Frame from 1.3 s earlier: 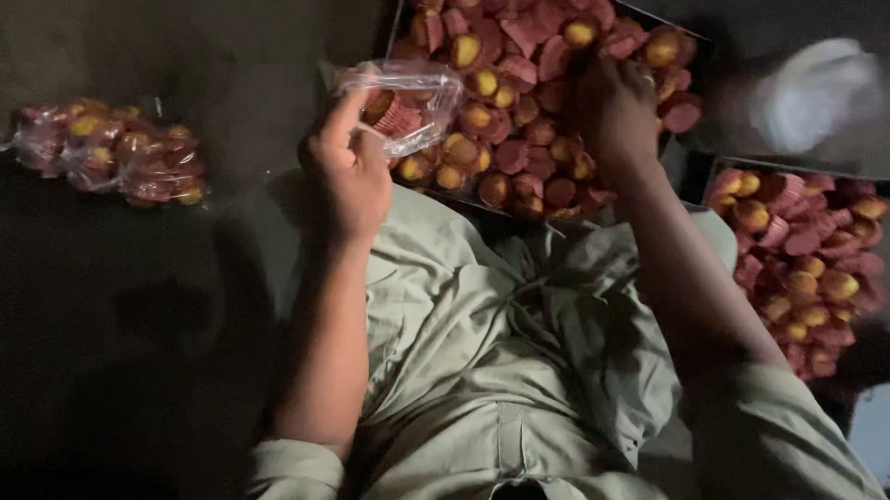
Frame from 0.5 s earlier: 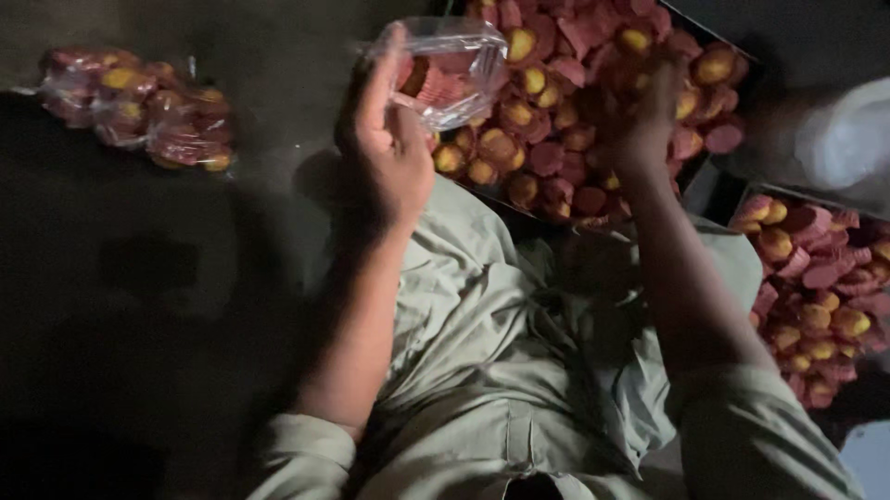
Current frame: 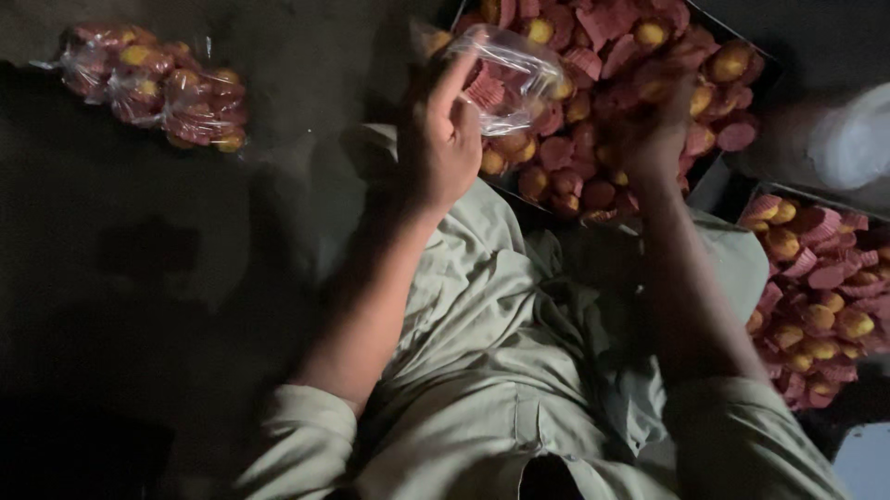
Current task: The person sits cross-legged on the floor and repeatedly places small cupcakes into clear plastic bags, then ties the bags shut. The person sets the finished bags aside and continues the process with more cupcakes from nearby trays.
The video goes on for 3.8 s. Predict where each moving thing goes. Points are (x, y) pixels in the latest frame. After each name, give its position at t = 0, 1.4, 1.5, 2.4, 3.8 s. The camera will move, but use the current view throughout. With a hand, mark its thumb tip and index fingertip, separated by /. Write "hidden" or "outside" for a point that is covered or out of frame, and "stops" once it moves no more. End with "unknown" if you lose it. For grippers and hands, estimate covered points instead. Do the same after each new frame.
clear plastic bag of cupcakes: (498, 81) (659, 315) (658, 322) (692, 341) (675, 325)
handful of cupcakes in red liners: (637, 100) (675, 331) (673, 338) hidden hidden
left hand: (459, 99)/(481, 31) (744, 425)/(751, 422) (740, 423)/(741, 422) (688, 355)/(704, 342) (669, 376)/(728, 332)
right hand: (618, 105)/(671, 68) (658, 372)/(671, 339) (663, 382)/(676, 347) (703, 378)/(719, 370) (712, 357)/(724, 357)

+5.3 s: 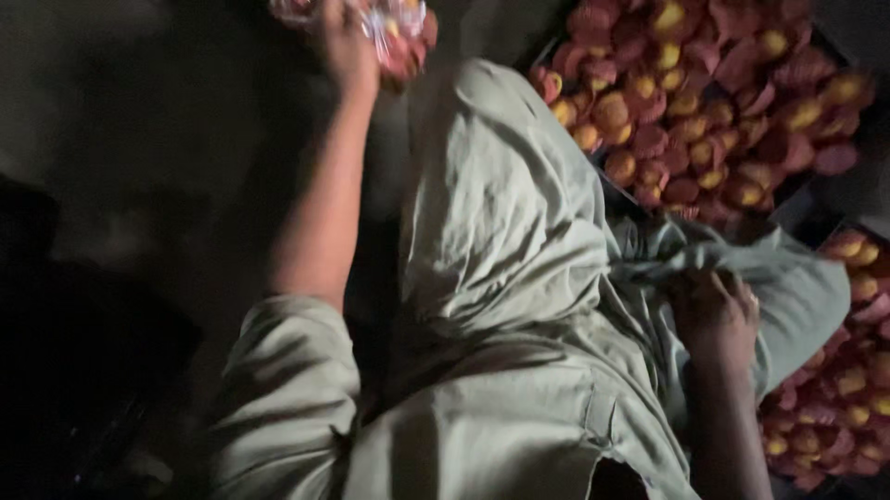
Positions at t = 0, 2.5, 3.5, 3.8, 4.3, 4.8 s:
empty crumpled clear plastic bag: hidden hidden (580, 57) (591, 56) (666, 146) (638, 213)
right hand: (674, 285)/(686, 283) outside (592, 224)/(594, 212) (571, 222)/(578, 212) (706, 181)/(681, 167) (653, 245)/(653, 234)

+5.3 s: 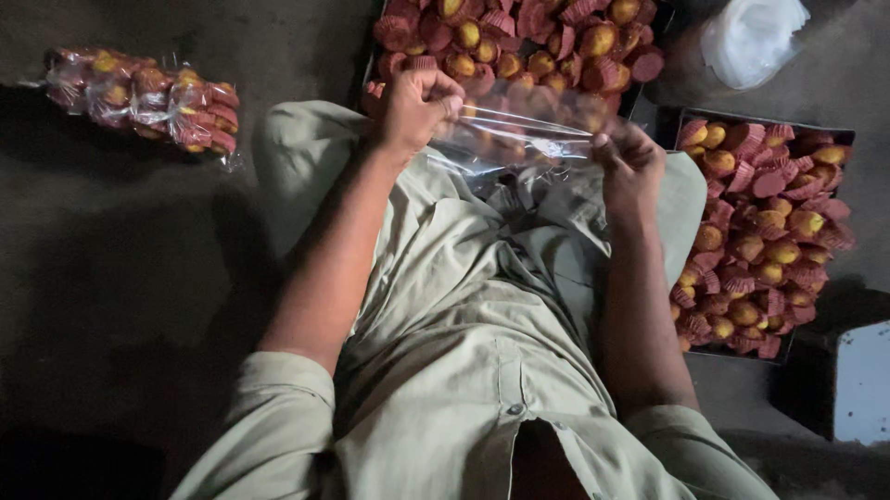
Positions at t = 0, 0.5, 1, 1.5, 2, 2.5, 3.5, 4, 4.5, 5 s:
empty crumpled clear plastic bag: (526, 128) (455, 93) (489, 138) (493, 147) (515, 139) (528, 133) (249, 328) stops
clear plastic bag: (508, 187) (508, 187) (508, 187) (508, 187) (508, 187) (508, 187) (479, 156) (567, 138) (503, 138) (502, 127)
left hand: (462, 101)/(462, 99) (444, 83)/(438, 68) (480, 130)/(488, 99) (486, 141)/(498, 110) (492, 160)/(516, 128) (443, 110)/(442, 109) (328, 171)/(319, 144) (486, 143)/(492, 140) (492, 136)/(501, 120) (495, 119)/(487, 119)
right hand: (598, 137)/(599, 145) (534, 148)/(549, 142) (516, 168)/(532, 151) (499, 185)/(498, 172) (538, 150)/(550, 139) (606, 139)/(610, 139) (504, 150)/(501, 136) (626, 150)/(622, 154) (525, 151)/(532, 125) (519, 159)/(536, 157)

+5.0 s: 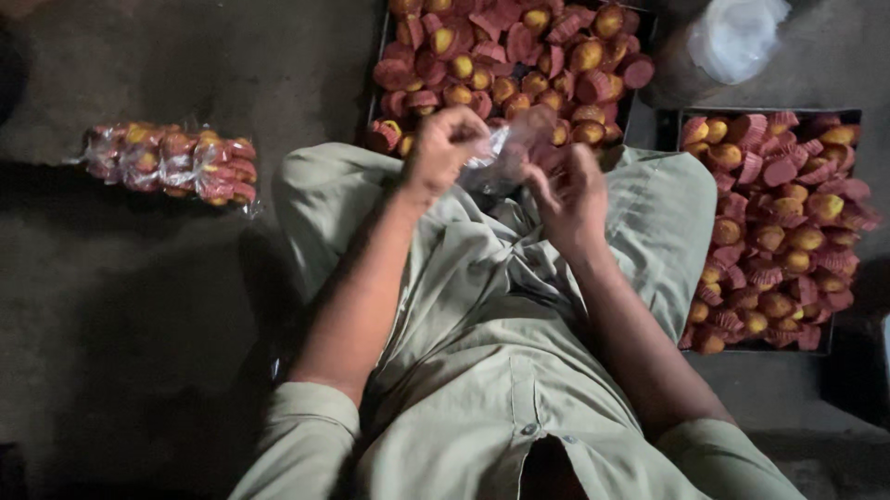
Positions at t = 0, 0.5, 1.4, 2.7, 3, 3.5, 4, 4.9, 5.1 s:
clear plastic bag: (503, 150) (513, 180) (444, 86) (494, 47) (537, 82) (523, 63) (531, 66) (548, 216) (540, 203)
handful of cupcakes in red liners: hidden hidden (548, 119) (546, 115) (545, 145) (523, 136) (549, 139) hidden hidden
left hand: (495, 143)/(488, 143) (496, 173)/(497, 172) (446, 92)/(425, 62) (513, 122)/(506, 82) (530, 172)/(532, 130) (506, 141)/(503, 120) (507, 132)/(526, 126) (557, 188)/(590, 165) (549, 170)/(584, 147)
right hand: (524, 178)/(539, 174) (540, 178)/(551, 164) (545, 148)/(533, 115) (563, 114)/(581, 106) (564, 153)/(592, 138) (529, 153)/(561, 129) (528, 160)/(585, 129) (558, 214)/(552, 203) (541, 188)/(533, 173)

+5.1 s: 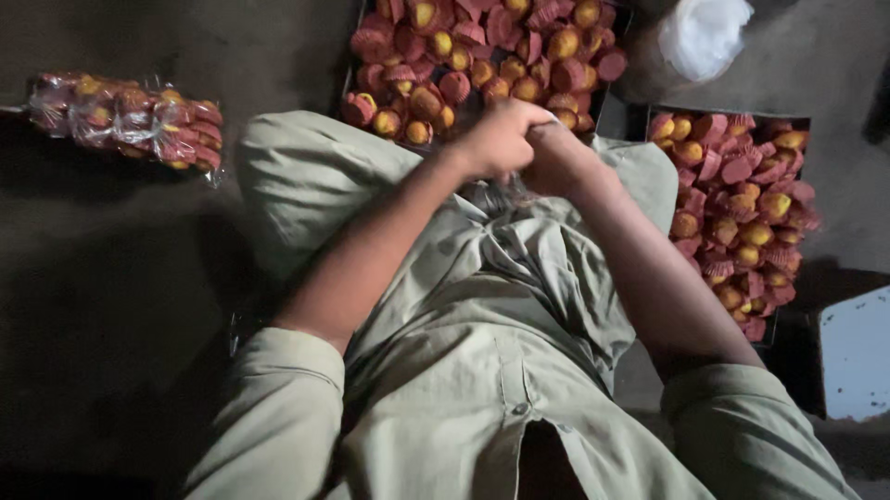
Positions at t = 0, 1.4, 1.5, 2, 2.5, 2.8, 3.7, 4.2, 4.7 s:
clear plastic bag: (512, 183) (335, 36) (319, 22) (331, 21) outside outside (445, 82) (524, 157) (544, 161)
handful of cupcakes in red liners: hidden hidden hidden hidden outside outside (443, 80) hidden hidden
handful of cupcakes in red liners: hidden (429, 45) (426, 46) (410, 50) (397, 68) (434, 47) (664, 201) (543, 157) (578, 192)
right hand: (514, 170)/(506, 155) (432, 68)/(422, 47) (428, 54)/(427, 27) (403, 51)/(390, 5) (396, 80)/(385, 29) (429, 70)/(440, 22) (634, 220)/(681, 172) (531, 202)/(539, 155) (536, 202)/(525, 168)

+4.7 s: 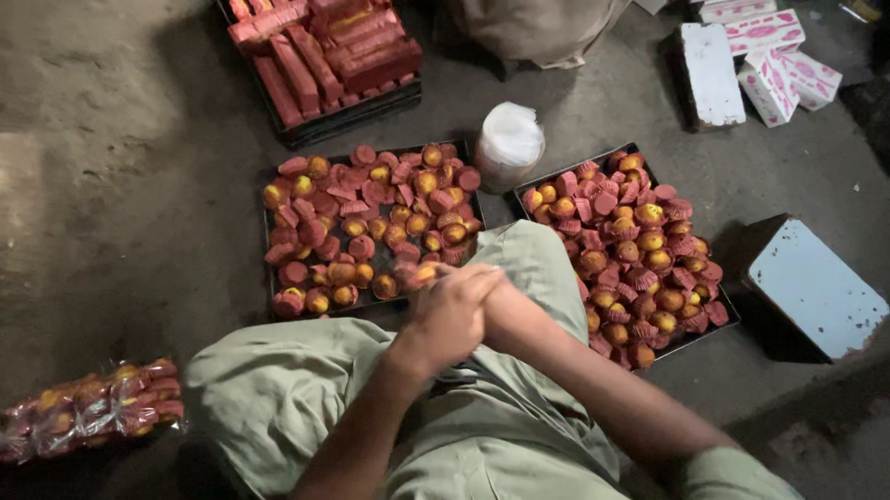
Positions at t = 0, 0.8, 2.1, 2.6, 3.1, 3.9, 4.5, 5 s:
clear plastic bag: (434, 282) (514, 303) (442, 362) (475, 264) (519, 286) (495, 290) (250, 340) (174, 394)
handful of cupcakes in red liners: hidden (502, 315) (430, 349) (468, 253) hidden hidden hidden hidden
handful of cupcakes in red liners: (472, 292) (532, 299) (449, 376) (483, 277) hidden hidden hidden hidden
left hand: (473, 303)/(500, 274) (611, 325)/(627, 314) (433, 387)/(430, 384) (476, 309)/(479, 297) (545, 321)/(539, 272) (522, 319)/(531, 290) (194, 377)/(194, 359) (130, 396)/(131, 383)
right hand: (450, 313)/(427, 292) (553, 325)/(548, 290) (472, 365)/(459, 358) (498, 329)/(480, 285) (556, 291)/(565, 280) (544, 325)/(520, 303) (459, 313)/(452, 299) (449, 317)/(448, 304)

